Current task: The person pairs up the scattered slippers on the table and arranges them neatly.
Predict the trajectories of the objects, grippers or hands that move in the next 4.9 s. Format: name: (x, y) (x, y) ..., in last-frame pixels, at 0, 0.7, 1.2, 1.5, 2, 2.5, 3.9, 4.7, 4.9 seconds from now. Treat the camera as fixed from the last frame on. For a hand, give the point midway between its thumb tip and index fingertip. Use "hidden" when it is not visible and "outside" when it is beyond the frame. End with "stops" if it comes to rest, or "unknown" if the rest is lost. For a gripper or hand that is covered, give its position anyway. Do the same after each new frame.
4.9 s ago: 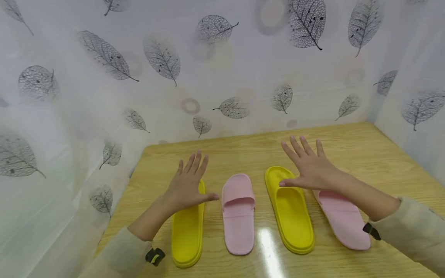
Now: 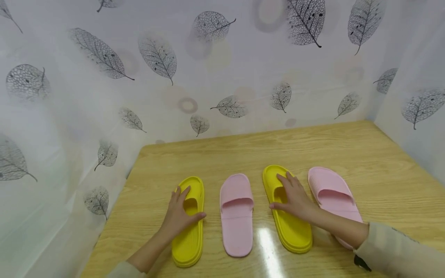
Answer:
yellow slipper: (188, 222) (190, 216) (191, 215) (192, 213) (193, 210) (195, 207) (198, 202) hidden hidden
yellow slipper: (288, 208) (286, 205) (285, 204) (285, 203) (284, 202) (283, 200) (279, 194) (277, 191) (277, 190)
left hand: (197, 201) (199, 196) (200, 195) (200, 193) (201, 191) (203, 189) (206, 184) unknown

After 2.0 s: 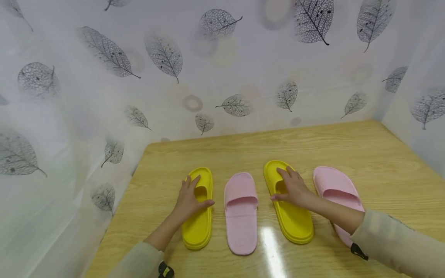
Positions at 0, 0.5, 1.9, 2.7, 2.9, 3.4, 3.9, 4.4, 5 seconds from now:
yellow slipper: (198, 208) (200, 205) (203, 200) hidden hidden hidden (205, 192) (206, 190) (208, 187)
yellow slipper: (289, 202) (288, 199) (284, 194) (282, 190) (282, 189) (280, 188) (279, 186) (278, 184) (277, 182)
right hand: (274, 184) (274, 182) (271, 175) (269, 172) (268, 171) unknown

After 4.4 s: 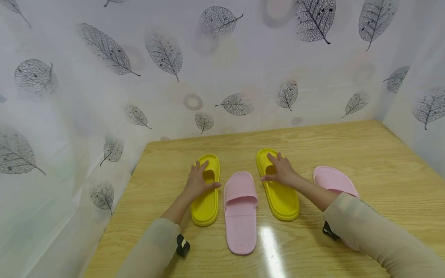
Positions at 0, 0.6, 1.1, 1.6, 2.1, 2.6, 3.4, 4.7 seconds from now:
yellow slipper: (206, 189) (207, 187) (208, 185) (208, 183) (209, 181) (210, 180) (211, 177) (211, 176)
yellow slipper: (278, 184) (277, 182) (276, 180) (274, 179) (274, 177) (273, 175) (271, 174) (270, 173)

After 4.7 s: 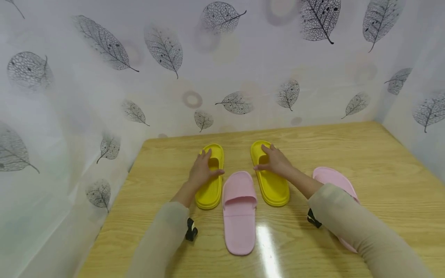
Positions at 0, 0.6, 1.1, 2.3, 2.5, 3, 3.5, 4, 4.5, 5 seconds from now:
left hand: (217, 160) (218, 163) (220, 173) (218, 205) (217, 206) (216, 208) (214, 207) stops
right hand: (259, 156) (259, 158) (259, 168) (271, 195) (273, 197) (273, 205) (274, 204) (276, 203) (273, 201) (271, 200)

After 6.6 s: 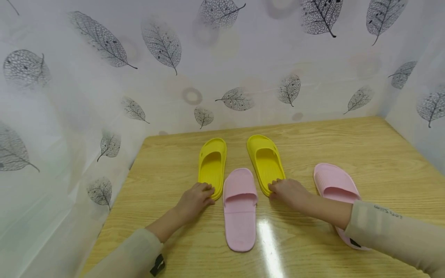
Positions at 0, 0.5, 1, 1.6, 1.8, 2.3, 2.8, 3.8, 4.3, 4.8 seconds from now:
yellow slipper: (212, 168) (213, 167) (213, 166) (214, 165) (215, 164) (216, 162) (216, 161) (220, 155) (221, 154) (222, 152)
yellow slipper: (266, 165) (265, 164) (264, 164) (263, 162) (263, 162) (261, 160) (260, 158) (257, 155) (256, 153) (255, 152)
left hand: (215, 197) (216, 195) (215, 195) (215, 193) (216, 192) (217, 190) (218, 187) (221, 179) (222, 177) (224, 175)
right hand: (271, 195) (272, 194) (271, 193) (270, 192) (270, 191) (270, 189) (269, 188) (265, 183) (265, 181) (263, 177)

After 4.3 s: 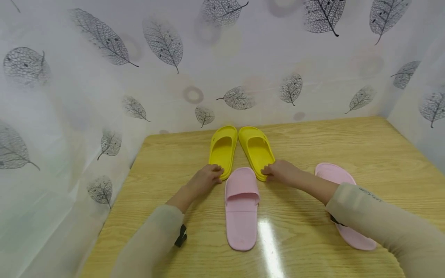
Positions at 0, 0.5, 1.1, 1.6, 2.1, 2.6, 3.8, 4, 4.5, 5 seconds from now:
left hand: (223, 176) (225, 174) (228, 172) (230, 172) (232, 172) (232, 172) (243, 173) (247, 177) (256, 183) (265, 186)
right hand: (266, 181) (264, 177) (263, 175) (263, 174) (260, 174) (259, 173) (261, 169) (264, 170) (275, 174) (290, 173)

